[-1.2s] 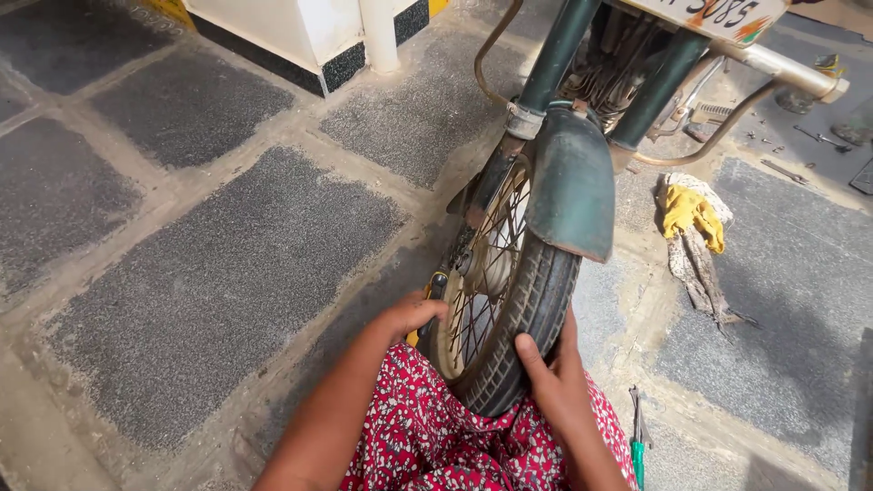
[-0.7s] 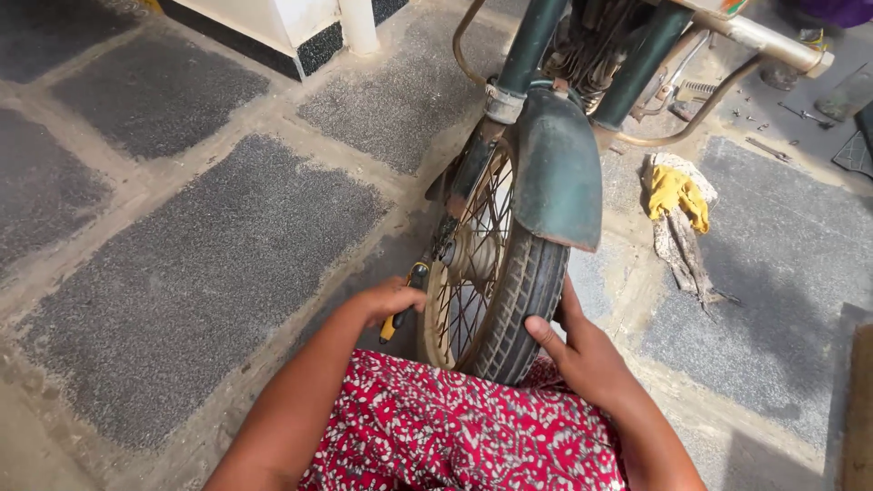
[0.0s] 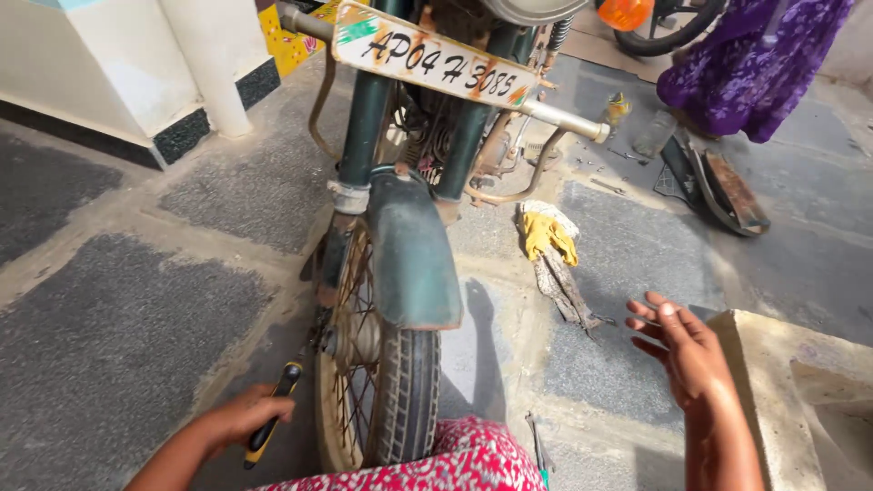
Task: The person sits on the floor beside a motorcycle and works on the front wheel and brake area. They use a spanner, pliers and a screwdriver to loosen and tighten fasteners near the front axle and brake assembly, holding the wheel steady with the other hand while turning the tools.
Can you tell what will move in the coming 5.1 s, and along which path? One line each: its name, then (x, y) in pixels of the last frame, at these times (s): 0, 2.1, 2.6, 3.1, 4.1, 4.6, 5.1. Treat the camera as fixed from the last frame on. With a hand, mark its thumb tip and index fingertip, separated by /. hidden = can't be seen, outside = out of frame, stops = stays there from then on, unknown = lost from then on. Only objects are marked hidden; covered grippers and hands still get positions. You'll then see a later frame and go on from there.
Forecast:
yellow and black pliers: (282, 393) (274, 395) (279, 402) (284, 404) (288, 406) stops
silver double-ended ring spanner: hidden (823, 354) (537, 409) (502, 427) (453, 441) (439, 440) (430, 435)
left hand: (289, 409)/(279, 416) (281, 410)/(275, 422) (286, 422)/(281, 428) (296, 430)/(295, 430) (296, 433)/(298, 432) (302, 433)/(298, 434) (304, 434)/(300, 438)
right hand: (667, 305)/(647, 296) (798, 357)/(796, 351) (526, 449)/(519, 443) (507, 475)/(499, 467) (463, 470)/(455, 471) (449, 475)/(440, 480) (440, 457)/(419, 463)

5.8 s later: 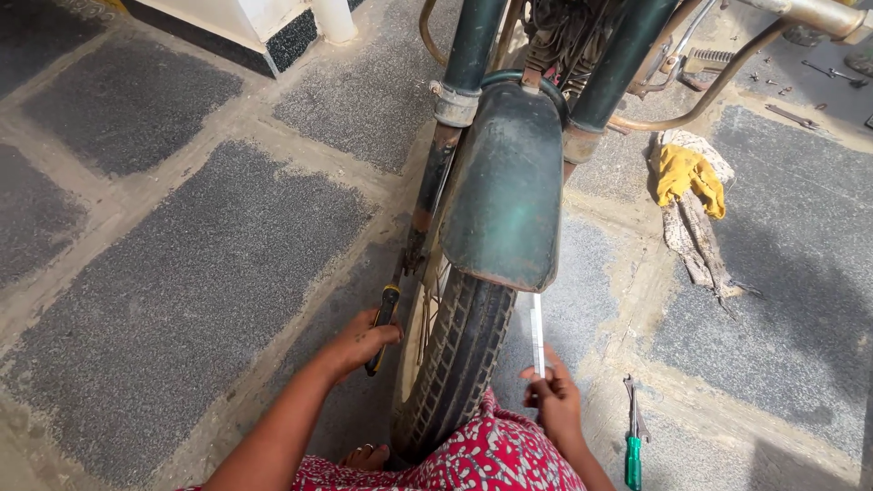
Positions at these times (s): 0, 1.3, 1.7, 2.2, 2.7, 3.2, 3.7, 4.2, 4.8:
silver double-ended ring spanner: (537, 334) (547, 322) (521, 343) (503, 346) (505, 347) (503, 349) (504, 354) (535, 352) (517, 352)
right hand: (533, 377)/(535, 350) (550, 321)/(549, 318) (521, 323)/(515, 333) (511, 326)/(505, 335) (513, 326)/(504, 336) (511, 331)/(509, 340) (505, 337)/(508, 346) (522, 334)/(521, 341) (519, 337)/(516, 352)

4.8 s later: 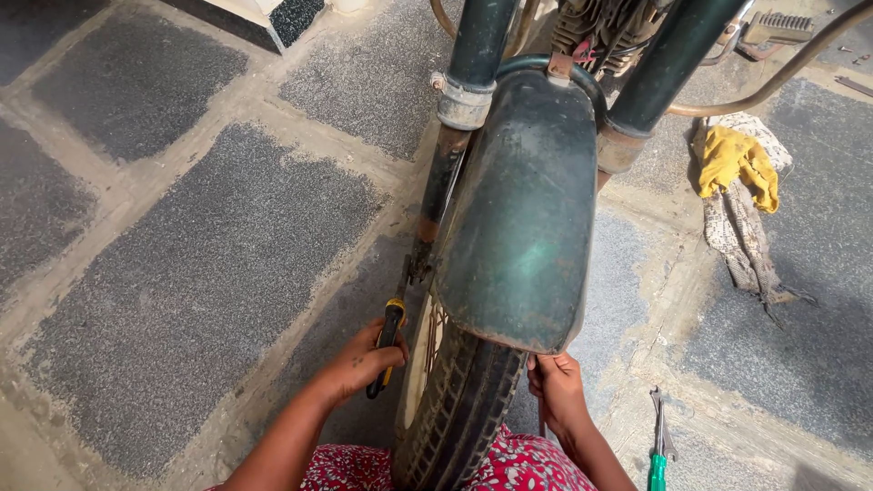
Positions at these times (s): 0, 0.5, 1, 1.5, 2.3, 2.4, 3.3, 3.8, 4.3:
silver double-ended ring spanner: (536, 366) (522, 373) (522, 380) (522, 394) hidden hidden (598, 377) (669, 333) (607, 317)
left hand: (401, 358)/(403, 353) (402, 359)/(402, 356) (403, 358)/(403, 352) (405, 361)/(407, 348) (407, 359)/(406, 330) (407, 360)/(406, 331) (407, 358)/(404, 328) (400, 359)/(402, 325) (400, 362)/(399, 341)
right hand: (538, 349)/(535, 365) (525, 354)/(524, 357) (526, 358)/(521, 349) (518, 357)/(515, 349) (526, 357)/(521, 352) (527, 357)/(523, 351) (610, 346)/(599, 349) (714, 324)/(705, 299) (611, 320)/(602, 313)

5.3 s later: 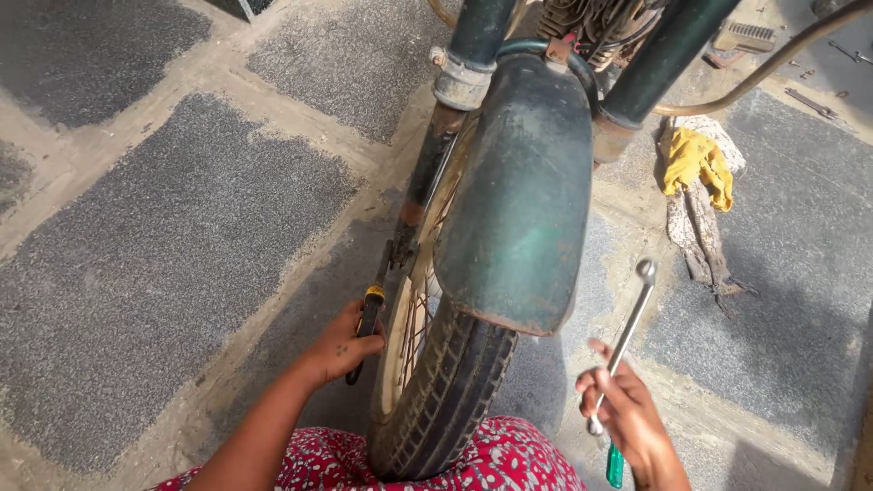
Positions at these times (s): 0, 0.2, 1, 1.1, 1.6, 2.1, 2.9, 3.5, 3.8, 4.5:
yellow and black pliers: (370, 312) (367, 318) (369, 317) (367, 318) (368, 318) (366, 322) (356, 313) (355, 291) (333, 301) (307, 387)
silver double-ended ring spanner: (622, 346) (566, 342) hidden hidden hidden hidden hidden (681, 369) (740, 369) (555, 342)
left hand: (381, 344)/(375, 311) (382, 343)/(377, 311) (382, 345)/(379, 317) (382, 346)/(379, 316) (382, 346)/(381, 313) (380, 348)/(379, 317) (364, 345)/(366, 329) (356, 324)/(354, 298) (341, 340)/(326, 308) (302, 414)/(285, 410)
right hand: (603, 376)/(607, 345) (577, 353)/(553, 356) (500, 366)/(486, 353) (495, 366)/(481, 354) (487, 371)/(480, 365) (489, 372)/(481, 369) (507, 350)/(499, 351) (670, 375)/(664, 363) (725, 376)/(715, 375) (551, 336)/(532, 316)

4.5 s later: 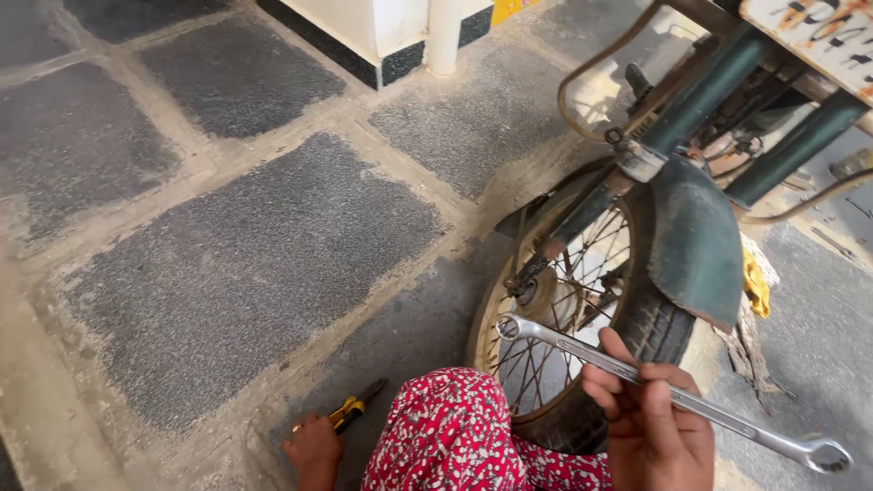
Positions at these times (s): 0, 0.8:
yellow and black pliers: (346, 412) (335, 433)
silver double-ended ring spanner: (668, 393) (299, 333)
left hand: (342, 435)/(327, 427) (238, 340)/(268, 317)
right hand: (665, 387)/(649, 367) (324, 338)/(316, 340)

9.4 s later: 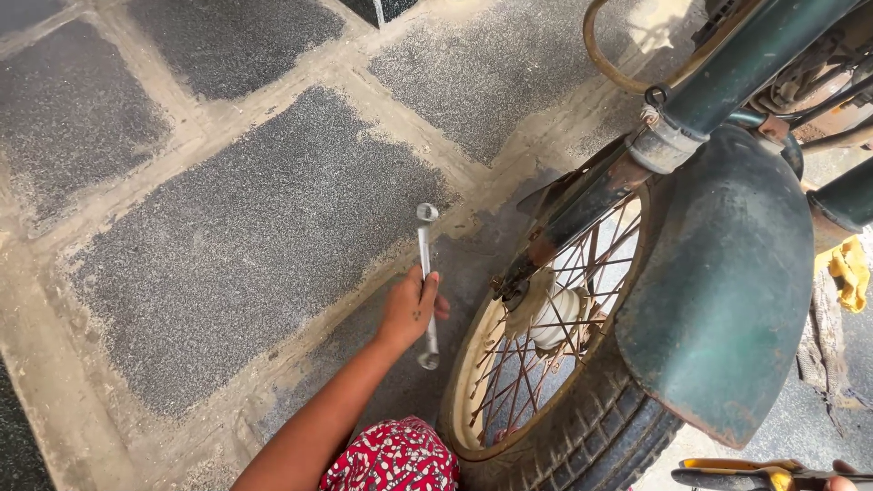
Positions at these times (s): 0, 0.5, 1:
silver double-ended ring spanner: (427, 286) (438, 315) (440, 314)
left hand: (436, 274)/(437, 280) (435, 318)/(441, 310) (440, 319)/(447, 308)

